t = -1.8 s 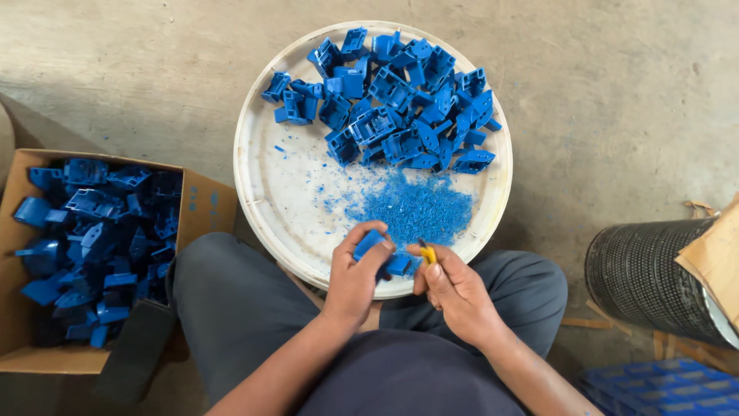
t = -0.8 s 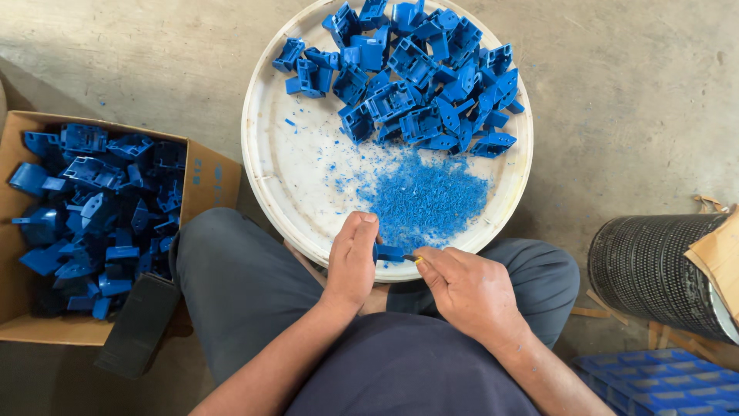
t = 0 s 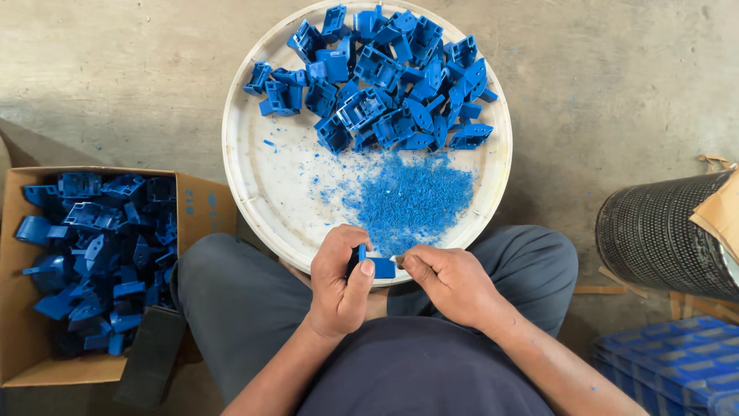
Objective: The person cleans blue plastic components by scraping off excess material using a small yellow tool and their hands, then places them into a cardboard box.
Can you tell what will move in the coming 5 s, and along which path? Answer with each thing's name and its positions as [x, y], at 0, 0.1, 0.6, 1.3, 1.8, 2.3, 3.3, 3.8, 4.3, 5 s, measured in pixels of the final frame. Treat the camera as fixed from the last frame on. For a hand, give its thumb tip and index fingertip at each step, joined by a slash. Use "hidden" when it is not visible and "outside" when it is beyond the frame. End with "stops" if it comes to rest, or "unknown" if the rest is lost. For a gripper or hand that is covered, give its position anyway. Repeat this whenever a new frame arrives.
yellow utility knife: [400, 261] [400, 261] [403, 259] [408, 256] [418, 255] [414, 258] [465, 241] [474, 248] [416, 246] [401, 264]
blue plastic component: [374, 265] [376, 265] [366, 261] [366, 263] [364, 269] [369, 273] [48, 271] [34, 291] stops
blue plastic component: [333, 134] [333, 134] [333, 134] [333, 134] [333, 134] [333, 134] [333, 134] [326, 138] [342, 234] [372, 284]
left hand: [370, 260]/[369, 246] [372, 261]/[371, 246] [361, 256]/[359, 244] [342, 234]/[364, 244] [341, 233]/[370, 240] [349, 235]/[377, 247] [87, 269]/[50, 272] [331, 145]/[317, 133] [328, 236]/[338, 221] [363, 237]/[367, 232]
right hand: [406, 261]/[409, 267] [407, 262]/[410, 270] [394, 293]/[395, 294] [389, 269]/[388, 253] [398, 272]/[387, 256] [393, 273]/[389, 265] [454, 234]/[447, 227] [467, 224]/[454, 223] [420, 252]/[403, 237] [374, 321]/[388, 255]

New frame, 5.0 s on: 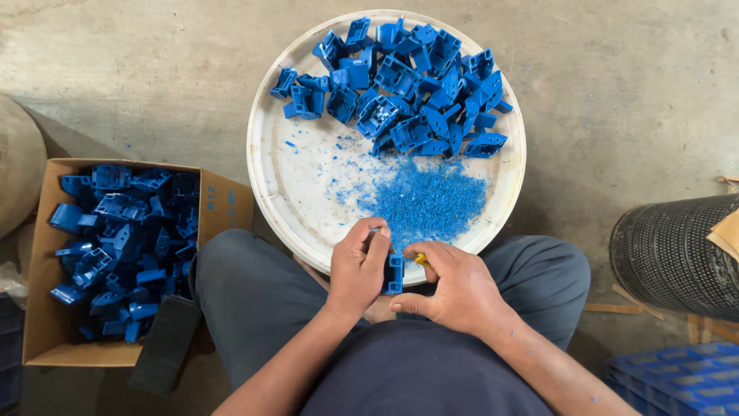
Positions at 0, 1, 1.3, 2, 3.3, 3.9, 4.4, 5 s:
yellow utility knife: [420, 259] [414, 273] [412, 281] [420, 250] [409, 265] stops
blue plastic component: [393, 273] [391, 271] [391, 270] [390, 264] [393, 271] [388, 260] stops
left hand: [385, 232]/[389, 229] [389, 234]/[389, 232] [387, 234]/[387, 232] [372, 229]/[388, 246] [382, 238]/[383, 262] [362, 232]/[378, 250] [376, 237]/[382, 254] [369, 233]/[376, 257]
right hand: [393, 310]/[408, 250] [387, 300]/[424, 282] [387, 298]/[424, 290] [394, 278]/[411, 252] [380, 297]/[411, 270] [390, 283]/[409, 261] [387, 278]/[413, 257] [390, 278]/[410, 265]

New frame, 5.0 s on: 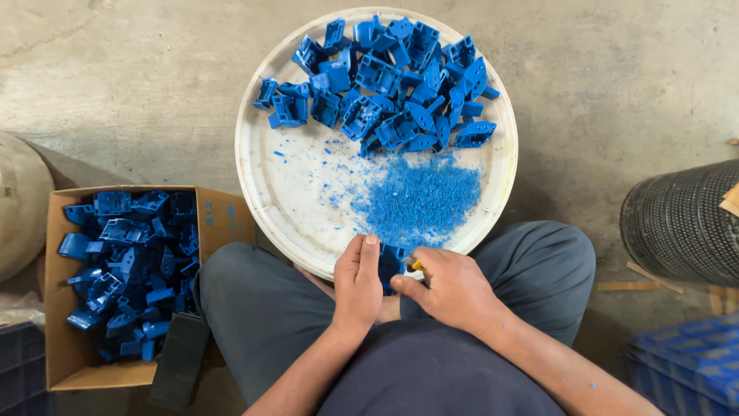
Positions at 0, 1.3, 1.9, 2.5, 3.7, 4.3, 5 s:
yellow utility knife: [416, 266] [416, 269] [416, 264] [413, 268] [414, 271] [413, 269] [408, 284]
blue plastic component: [390, 266] [387, 245] [392, 277] [394, 277] [396, 270] [396, 270] [389, 267]
left hand: [369, 237]/[379, 261] [383, 253]/[383, 249] [383, 240]/[390, 254] [387, 241]/[391, 257] [388, 235]/[392, 253] [386, 231]/[390, 251] [375, 229]/[380, 251]
right hand: [394, 281]/[414, 265] [392, 276]/[423, 279] [392, 315]/[414, 264] [388, 320]/[414, 266] [389, 305]/[418, 274] [390, 309]/[417, 273] [385, 305]/[417, 289]

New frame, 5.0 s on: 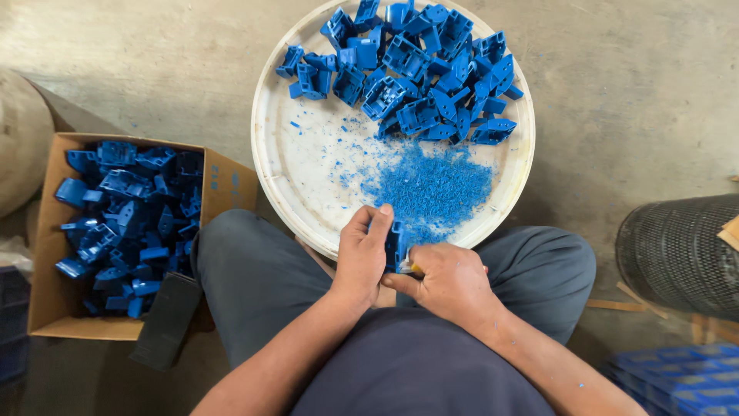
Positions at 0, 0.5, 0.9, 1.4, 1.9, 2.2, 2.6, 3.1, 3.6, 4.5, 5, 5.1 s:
yellow utility knife: [411, 266] [410, 244] [409, 226] [409, 211] [395, 203] [398, 206] [398, 209] [397, 202] [392, 208] [392, 210] [396, 224] [395, 227]
blue plastic component: [395, 247] [379, 243] [379, 210] [376, 187] [366, 184] [366, 181] [365, 180] [373, 194] [374, 197] [376, 203] [384, 208] [384, 210]
left hand: [386, 207]/[387, 230] [354, 206]/[367, 216] [362, 185]/[359, 191] [361, 167]/[362, 172] [351, 166]/[351, 173] [352, 166]/[352, 173] [355, 166]/[354, 173] [361, 157]/[364, 181] [364, 159]/[364, 183] [373, 162]/[369, 185] [389, 172]/[378, 196] [388, 171]/[378, 194]
right hand: [387, 283]/[420, 272] [425, 239]/[407, 243] [415, 232]/[408, 225] [371, 221]/[405, 210] [362, 208]/[400, 208] [369, 205]/[401, 211] [371, 205]/[400, 219] [362, 223]/[394, 205] [358, 222]/[396, 216] [358, 231]/[391, 211] [369, 242]/[400, 229] [368, 241]/[399, 231]

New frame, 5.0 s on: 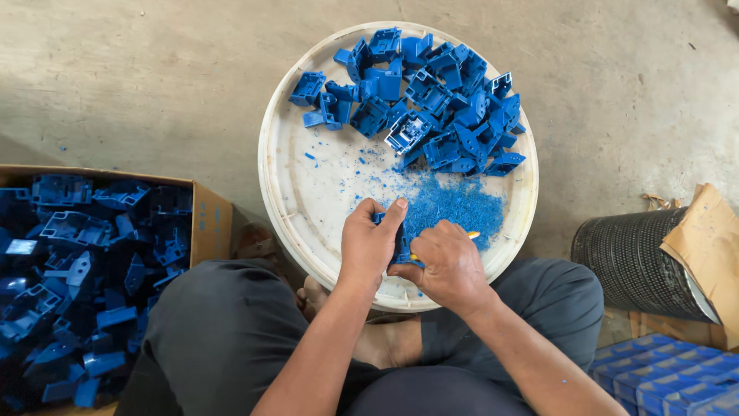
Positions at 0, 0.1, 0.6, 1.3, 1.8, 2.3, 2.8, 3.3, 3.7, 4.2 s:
yellow utility knife: [417, 257] [416, 260] [416, 257] [440, 234] [426, 243] [422, 244] [424, 240] [423, 241] [421, 244] [419, 248]
left hand: [403, 202]/[389, 227] [401, 202]/[390, 226] [399, 201]/[391, 224] [398, 201]/[402, 194] [396, 207]/[393, 201] [401, 213]/[396, 204] [400, 212]/[395, 206] stops
right hand: [389, 278]/[421, 261] [388, 277]/[421, 264] [382, 278]/[421, 263] [417, 237]/[429, 236] [411, 248]/[411, 238] [391, 283]/[416, 246] [392, 280]/[417, 243] [388, 282]/[417, 243] [387, 283]/[417, 248] [386, 283]/[419, 254]

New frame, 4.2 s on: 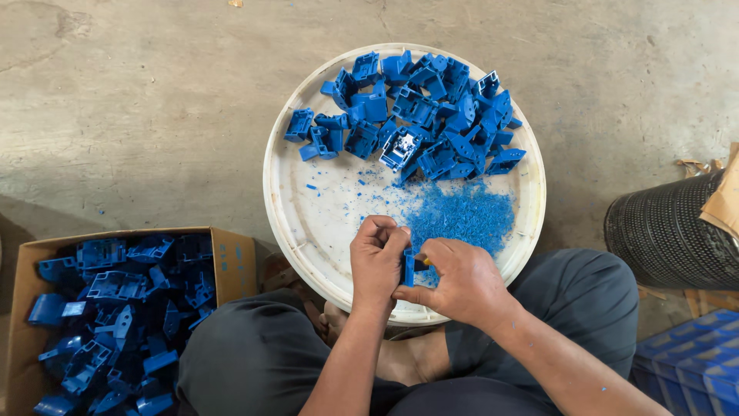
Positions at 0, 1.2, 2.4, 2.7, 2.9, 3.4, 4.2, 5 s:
yellow utility knife: [425, 261] [420, 267] [424, 270] [442, 249] [440, 244] [435, 247] [428, 265] [440, 250]
blue plastic component: [408, 266] [404, 263] [404, 256] [411, 257] [411, 259] [412, 261] [413, 261] [407, 245]
left hand: [405, 229]/[397, 227] [402, 229]/[394, 230] [396, 224]/[389, 226] [391, 222]/[406, 240] [397, 221]/[400, 245] [400, 222]/[401, 247] [400, 224]/[397, 254] [397, 225]/[401, 233]
right hand: [396, 300]/[427, 267] [392, 294]/[425, 272] [398, 282]/[425, 274] [418, 255]/[433, 253] [408, 280]/[435, 247] [405, 290]/[434, 250] [397, 295]/[435, 269] [412, 267]/[434, 255]

